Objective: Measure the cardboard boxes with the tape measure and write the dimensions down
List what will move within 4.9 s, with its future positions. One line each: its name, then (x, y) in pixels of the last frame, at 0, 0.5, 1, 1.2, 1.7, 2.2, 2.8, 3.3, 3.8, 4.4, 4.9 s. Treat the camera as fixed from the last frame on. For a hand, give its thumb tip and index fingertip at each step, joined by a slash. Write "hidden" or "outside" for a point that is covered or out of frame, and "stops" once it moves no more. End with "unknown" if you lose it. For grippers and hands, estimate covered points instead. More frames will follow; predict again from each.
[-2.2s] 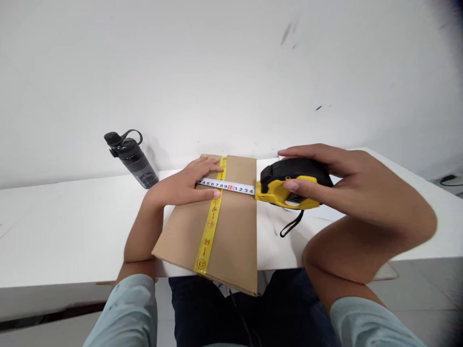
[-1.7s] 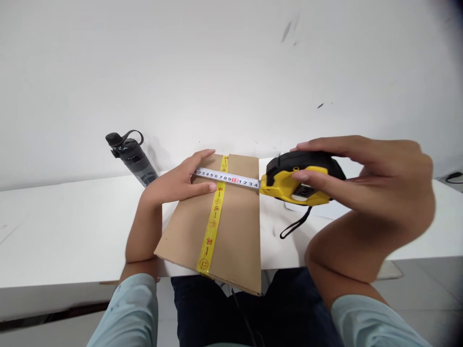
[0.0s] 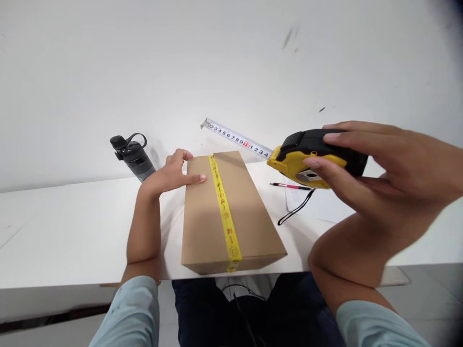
brown cardboard box with yellow tape: (227, 212) (251, 209) (252, 208) (233, 200) (234, 196) (233, 198) (231, 197) (232, 192) stops
yellow and black tape measure: (318, 159) (320, 167) (312, 169) (310, 169) (282, 180) (262, 178) (261, 177) (316, 175) (334, 176) (340, 182) (336, 181)
left hand: (207, 178)/(192, 162) (225, 184)/(214, 171) (239, 242)/(247, 199) (254, 225)/(238, 191) (193, 162)/(199, 158) (204, 161)/(206, 162) (204, 161)/(199, 157) (206, 162)/(197, 153) (206, 161)/(197, 153) (207, 162)/(200, 155) (208, 162)/(202, 156)
right hand: (309, 159)/(318, 139) (323, 169)/(321, 147) unknown

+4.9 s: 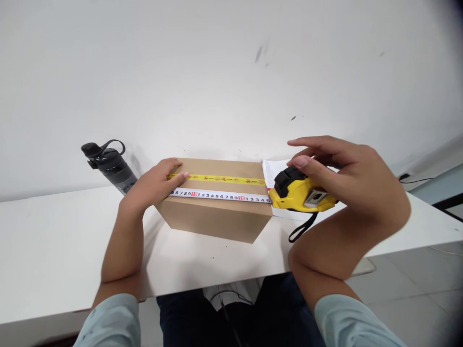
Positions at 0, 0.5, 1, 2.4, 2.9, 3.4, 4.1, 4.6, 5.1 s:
brown cardboard box with yellow tape: (215, 200) (215, 200) (215, 200) (213, 185) (256, 193) (253, 187) (248, 194) (234, 220) (226, 214)
yellow and black tape measure: (304, 189) (303, 187) (303, 186) (399, 133) (383, 128) (351, 131) (347, 129) (367, 128) (354, 133)
left hand: (188, 171)/(184, 165) (188, 172)/(183, 165) (188, 170)/(184, 165) (185, 186)/(175, 160) (206, 217)/(207, 173) (209, 196)/(211, 168) (220, 213)/(213, 179) (189, 200)/(184, 179) (191, 183)/(185, 177)
right hand: (291, 158)/(285, 149) (289, 148)/(284, 145) (295, 149)/(293, 157) outside/(436, 118) outside/(417, 120) (394, 105)/(364, 115) (384, 110)/(366, 117) (398, 111)/(377, 118) (448, 103)/(403, 111)

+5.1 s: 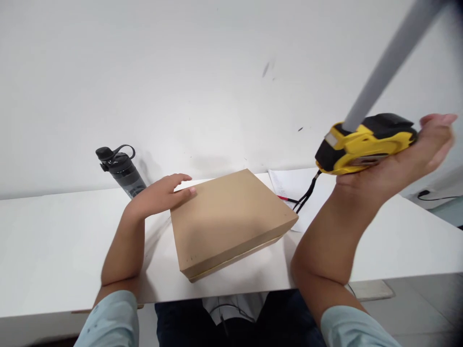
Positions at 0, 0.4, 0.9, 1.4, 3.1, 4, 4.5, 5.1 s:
brown cardboard box with yellow tape: (230, 222) (239, 223) (219, 208) (194, 192) (202, 185) (193, 186) stops
yellow and black tape measure: (365, 146) (334, 147) (308, 154) (284, 159) (244, 174) (244, 177) (244, 177) (242, 174)
left hand: (197, 188)/(191, 182) (213, 265)/(237, 226) (217, 241)/(237, 233) (216, 198)/(218, 187) (191, 170)/(182, 167) (168, 165)/(159, 157) (169, 163)/(160, 172) (180, 166)/(174, 162)
right hand: outside/(417, 126) (408, 130)/(458, 98) unknown

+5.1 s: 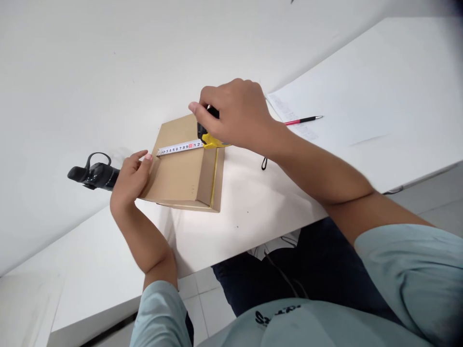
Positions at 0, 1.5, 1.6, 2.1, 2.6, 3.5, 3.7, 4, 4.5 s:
brown cardboard box with yellow tape: (183, 166) (183, 170) (183, 171) (198, 181) (204, 186) stops
yellow and black tape measure: (213, 129) (212, 138) (213, 138) (220, 140) (219, 144) (223, 145) (219, 146) (221, 148) (223, 145)
left hand: (150, 154)/(147, 151) (164, 159)/(155, 156) (163, 160)/(156, 157) (168, 166)/(167, 162) (167, 164)/(173, 163) (164, 158)/(170, 165) (162, 159)/(171, 168) (162, 160)/(170, 161) (192, 179)/(184, 161)
right hand: (193, 102)/(209, 117) (188, 121)/(205, 128) (190, 123)/(205, 130) (194, 119)/(210, 128) (193, 124)/(206, 132) (196, 123)/(209, 123) (193, 125)/(205, 122) (194, 128)/(205, 123) (194, 124)/(206, 120)

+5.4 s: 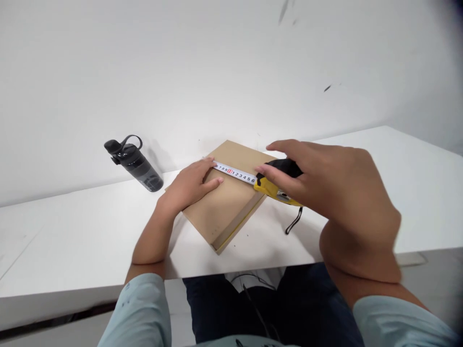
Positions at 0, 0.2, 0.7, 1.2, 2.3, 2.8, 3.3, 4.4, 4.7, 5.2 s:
brown cardboard box with yellow tape: (222, 194) (224, 193) (225, 196) (225, 198) (226, 198) (216, 192) hidden (222, 185) (223, 184) (224, 183)
yellow and black tape measure: (279, 181) (286, 184) (306, 202) (306, 202) (288, 211) (238, 150) (233, 162) (241, 157) stops
red and black pen: (325, 175) (325, 175) (325, 175) (325, 175) (325, 175) (325, 175) (325, 175) (385, 172) (361, 179) (348, 181)
left hand: (221, 179)/(218, 164) (224, 178)/(222, 166) (228, 182)/(224, 179) (229, 182)/(225, 177) (221, 176)/(209, 144) (201, 148)/(172, 125) unknown
right hand: (262, 163)/(271, 151) (268, 166)/(275, 153) (288, 186)/(295, 185) (282, 191)/(293, 180) (270, 212)/(284, 192) (242, 154)/(227, 147) (239, 161)/(225, 148) (351, 158)/(321, 173) (327, 167)/(318, 185) (314, 177)/(321, 189)

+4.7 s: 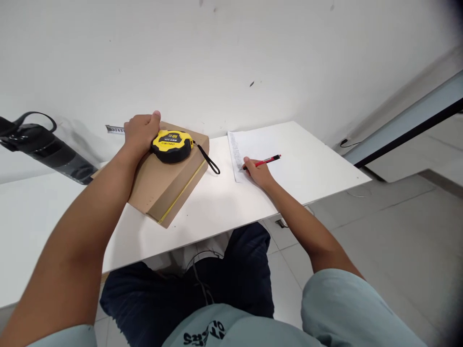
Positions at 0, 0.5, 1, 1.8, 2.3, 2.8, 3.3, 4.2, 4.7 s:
right hand: (245, 155)/(244, 170) (240, 163)/(246, 173) (242, 164)/(247, 172) (242, 163)/(249, 172) (244, 163)/(248, 172) stops

